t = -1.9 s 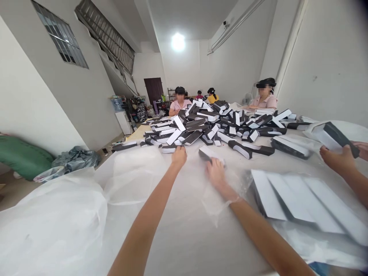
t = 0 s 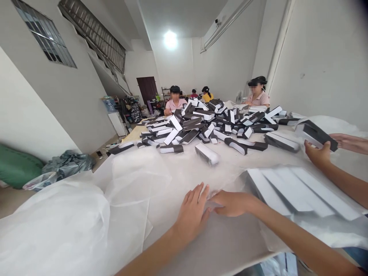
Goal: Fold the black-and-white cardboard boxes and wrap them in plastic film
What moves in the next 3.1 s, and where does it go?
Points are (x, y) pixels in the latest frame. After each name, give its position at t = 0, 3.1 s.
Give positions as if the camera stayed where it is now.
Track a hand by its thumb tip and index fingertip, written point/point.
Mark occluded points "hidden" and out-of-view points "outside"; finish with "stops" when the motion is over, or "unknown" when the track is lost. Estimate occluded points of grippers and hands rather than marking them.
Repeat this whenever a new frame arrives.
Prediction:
clear plastic bag: (212, 184) (202, 186)
left hand: (208, 208)/(210, 187) (198, 144)/(197, 143)
right hand: (213, 209)/(207, 201) (202, 143)/(200, 146)

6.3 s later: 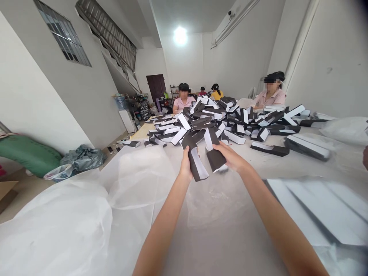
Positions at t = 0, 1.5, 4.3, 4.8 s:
black-and-white cardboard box: (213, 150) (191, 155) hidden hidden
black-and-white cardboard box: (131, 143) (131, 143) (128, 145) (142, 148)
right hand: (212, 146)/(209, 143) (192, 163)/(193, 146) unknown

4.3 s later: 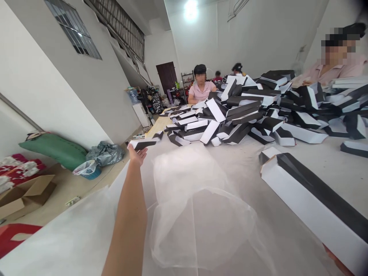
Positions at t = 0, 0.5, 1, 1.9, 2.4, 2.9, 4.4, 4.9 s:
black-and-white cardboard box: hidden hidden (328, 212) outside outside outside hidden hidden
black-and-white cardboard box: hidden hidden (346, 204) outside outside outside hidden hidden
black-and-white cardboard box: (143, 143) (160, 147) hidden hidden hidden hidden hidden hidden
left hand: (132, 144)/(141, 146) (158, 141)/(156, 143) (121, 107)/(127, 104) unknown

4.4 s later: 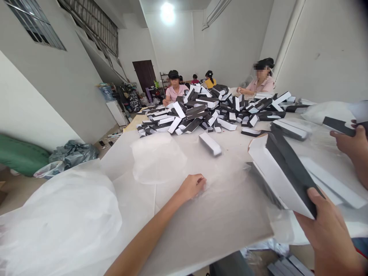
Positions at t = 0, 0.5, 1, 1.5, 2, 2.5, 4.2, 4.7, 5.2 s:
clear plastic bag: (219, 172) (217, 165) (215, 166) (218, 167) (217, 162) (211, 165) (212, 170) stops
black-and-white cardboard box: hidden (235, 195) (207, 168) (202, 147) (202, 144) (200, 142) (205, 144) stops
black-and-white cardboard box: hidden (238, 189) (210, 166) (204, 145) (204, 143) (202, 141) (206, 143) stops
left hand: (206, 179)/(206, 186) (202, 168)/(203, 173) (207, 174)/(208, 177) (212, 184)/(214, 188) (215, 184)/(216, 182) (199, 145)/(196, 142) (202, 152)/(201, 147) (201, 152)/(202, 147) unknown

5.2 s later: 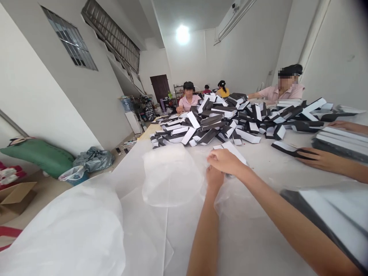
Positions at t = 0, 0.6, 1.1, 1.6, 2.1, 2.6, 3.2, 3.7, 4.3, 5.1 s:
black-and-white cardboard box: hidden hidden hidden (217, 158) (208, 160) (213, 159) (203, 145) (211, 137) (204, 137) (193, 151)
black-and-white cardboard box: hidden hidden (211, 134) (209, 133) (208, 138) (212, 147) (262, 147) (242, 148) (234, 134) (227, 144)
right hand: (208, 155)/(209, 160) (198, 146)/(199, 136) (207, 142)/(210, 136) (204, 135)/(209, 132) (206, 142)/(212, 142) (207, 151)/(211, 143) (256, 136)/(242, 128) (238, 129)/(219, 142) (227, 117)/(219, 129) (220, 125)/(219, 127)

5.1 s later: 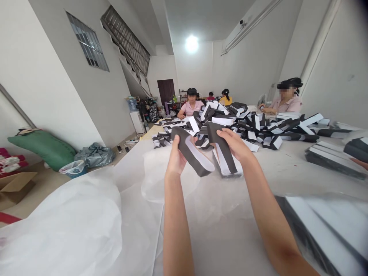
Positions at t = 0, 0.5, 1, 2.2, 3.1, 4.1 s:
black-and-white cardboard box: (191, 152) (204, 153) (202, 165) (193, 144) (184, 148) (204, 160)
black-and-white cardboard box: (222, 148) (212, 139) (217, 146) (197, 143) (188, 147) (210, 157)
left hand: (178, 135)/(191, 137) (190, 132)/(202, 135) (204, 147)/(212, 148) (185, 137)/(191, 135) (172, 141)/(182, 137) (202, 137)/(205, 137)
right hand: (217, 130)/(216, 132) (214, 143)/(210, 131) (217, 137)/(210, 135) (198, 140)/(197, 131) (192, 149)/(188, 140) (210, 132)/(204, 133)

